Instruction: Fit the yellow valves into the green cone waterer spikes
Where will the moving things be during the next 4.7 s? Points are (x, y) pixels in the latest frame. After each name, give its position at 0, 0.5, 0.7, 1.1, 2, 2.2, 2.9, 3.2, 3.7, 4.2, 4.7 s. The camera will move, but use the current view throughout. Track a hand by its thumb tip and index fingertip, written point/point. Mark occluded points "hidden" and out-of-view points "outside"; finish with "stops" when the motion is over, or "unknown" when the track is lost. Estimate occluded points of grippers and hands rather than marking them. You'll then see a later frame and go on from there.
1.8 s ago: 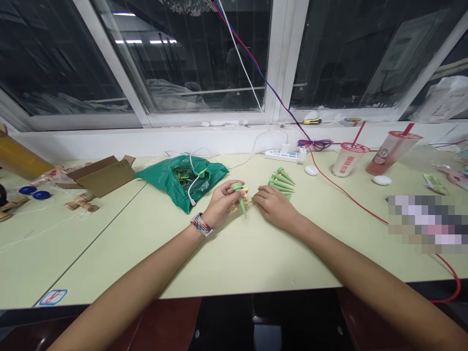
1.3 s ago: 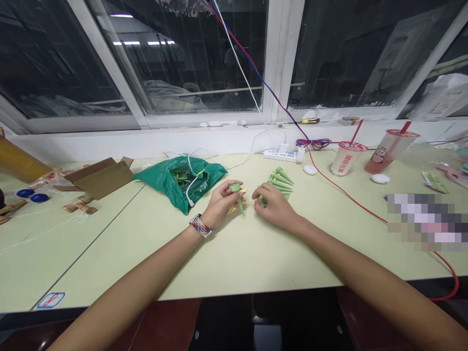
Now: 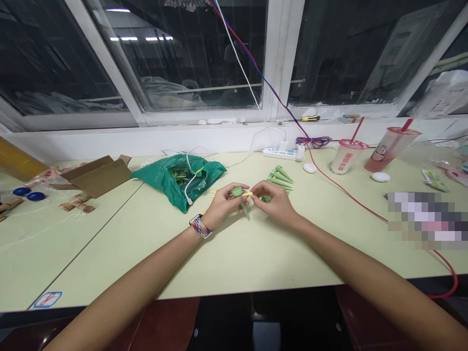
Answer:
right hand: (252, 195)/(251, 196) (252, 196)/(251, 196) (253, 194)/(253, 193) (251, 198)/(253, 196) (252, 200)/(252, 190) (253, 198)/(256, 194) (251, 200)/(255, 202) (254, 193)/(262, 206) (258, 191)/(263, 201) (256, 202)/(256, 197) (255, 200)/(256, 201)

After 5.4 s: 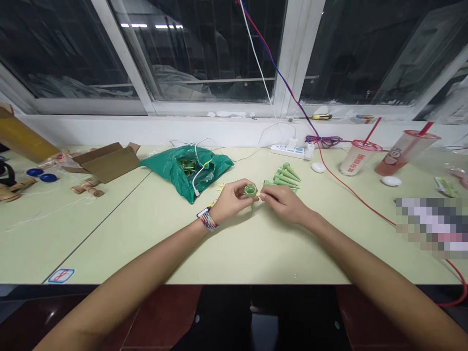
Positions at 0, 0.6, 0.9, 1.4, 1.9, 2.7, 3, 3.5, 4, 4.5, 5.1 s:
green cone waterer spike: (250, 192) (251, 192) (251, 191) (249, 193) (252, 197) (251, 195) (255, 208) (252, 195) (254, 196) (255, 197) (248, 186)
small yellow valve piece: (260, 194) (260, 194) (261, 194) (258, 195) (258, 196) (257, 197) (258, 196) (259, 196) hidden hidden (252, 178)
left hand: (261, 200)/(256, 194) (258, 200)/(258, 195) (263, 199)/(259, 195) (261, 200)/(257, 198) (266, 202)/(257, 203) (264, 203)/(255, 201) (263, 205)/(261, 208) (262, 201)/(256, 202) (266, 201)/(259, 204) (264, 201)/(258, 203) (257, 184)/(248, 185)

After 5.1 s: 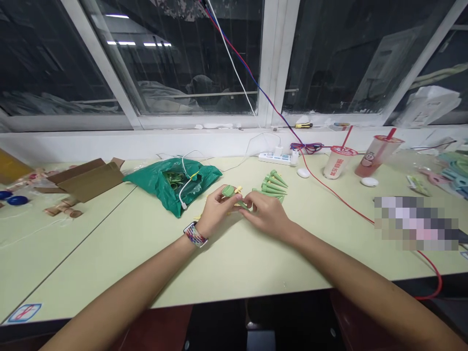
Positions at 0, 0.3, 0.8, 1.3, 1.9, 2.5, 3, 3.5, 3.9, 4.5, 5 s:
green cone waterer spike: (234, 197) (230, 199) (243, 182) (284, 175) (277, 175) hidden hidden (274, 193) stops
small yellow valve piece: (239, 189) (234, 191) (245, 175) hidden hidden hidden hidden hidden hidden hidden hidden
bunch of green cone spikes: (273, 189) (273, 189) (273, 189) (273, 189) (273, 189) (272, 196) (280, 221) (265, 228) stops
green cone waterer spike: hidden hidden hidden (276, 207) (276, 207) (280, 206) (288, 229) (284, 240) (292, 248) (248, 197) (210, 188)
left hand: (243, 194)/(236, 196) (240, 195)/(235, 197) (236, 190)/(234, 185) (237, 196)/(237, 194) (253, 206)/(256, 194) (284, 213)/(281, 200) (291, 241)/(289, 220) (256, 212)/(261, 205) (258, 215)/(262, 211) (249, 200)/(252, 185) (210, 179)/(217, 170)
right hand: (242, 209)/(247, 208) (242, 208)/(244, 208) (256, 190)/(254, 193) (289, 182)/(288, 182) (285, 180)/(284, 180) (261, 179)/(256, 175) (267, 193)/(259, 190) (296, 230)/(284, 232) (299, 247)/(290, 245) (257, 203)/(257, 202) (241, 209)/(234, 210)

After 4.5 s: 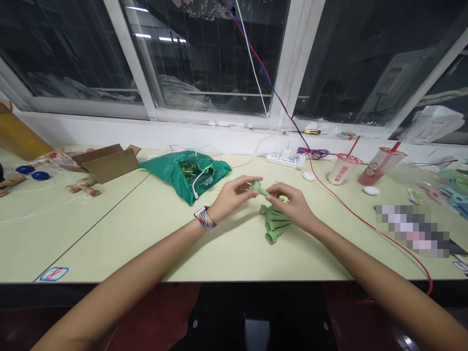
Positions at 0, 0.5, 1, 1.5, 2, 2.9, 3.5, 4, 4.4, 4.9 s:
green cone waterer spike: (261, 190) (223, 180) (221, 179) (220, 177) (228, 184) (245, 196) (251, 198) (251, 200) stops
yellow valve body: hidden hidden hidden (227, 210) (239, 192) (253, 194) (254, 192) (252, 195) (252, 197) (253, 200)
left hand: (261, 194)/(264, 180) (223, 172)/(230, 165) (219, 171)/(227, 169) (219, 172)/(226, 167) (227, 174)/(232, 172) (241, 188)/(244, 187) (245, 193)/(243, 193) (245, 196)/(242, 196) stops
right hand: (267, 197)/(266, 196) (249, 203)/(242, 204) (229, 205)/(226, 209) (230, 209)/(227, 213) (240, 193)/(239, 193) (253, 192)/(256, 194) (257, 192)/(253, 191) (255, 194)/(253, 195) (255, 196)/(252, 197) (254, 198)/(252, 200)

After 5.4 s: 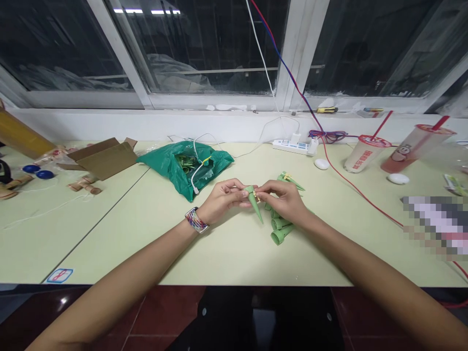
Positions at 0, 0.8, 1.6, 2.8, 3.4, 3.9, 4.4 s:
green cone waterer spike: (253, 201) (231, 189) (234, 192) (242, 195) (246, 198) (246, 192) (248, 195)
yellow valve body: (257, 195) (237, 184) (242, 188) (249, 189) (252, 193) (250, 187) (253, 189)
left hand: (250, 193)/(246, 194) (234, 176)/(235, 173) (239, 179)/(239, 177) (244, 187)/(241, 178) (247, 190)/(247, 182) stops
right hand: (258, 194)/(256, 196) (257, 203)/(250, 204) (267, 200)/(255, 204) (266, 192)/(259, 190) (260, 194)/(256, 192) (256, 190)/(253, 182) (256, 192)/(256, 190)

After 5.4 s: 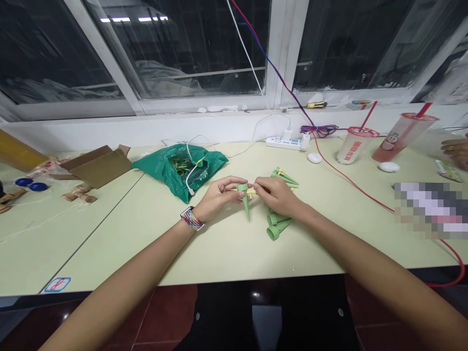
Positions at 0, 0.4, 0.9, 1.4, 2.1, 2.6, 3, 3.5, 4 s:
green cone waterer spike: (244, 197) (246, 190) (243, 191) (239, 189) (239, 190) (241, 193) (239, 188) (241, 190) (242, 190)
left hand: (246, 193)/(247, 182) (248, 193)/(246, 179) (247, 190)/(239, 172) (251, 195)/(244, 193) (251, 196)/(243, 195) (250, 196)/(244, 194) (252, 196)/(245, 194) (254, 196)/(249, 198) (250, 196)/(245, 194)

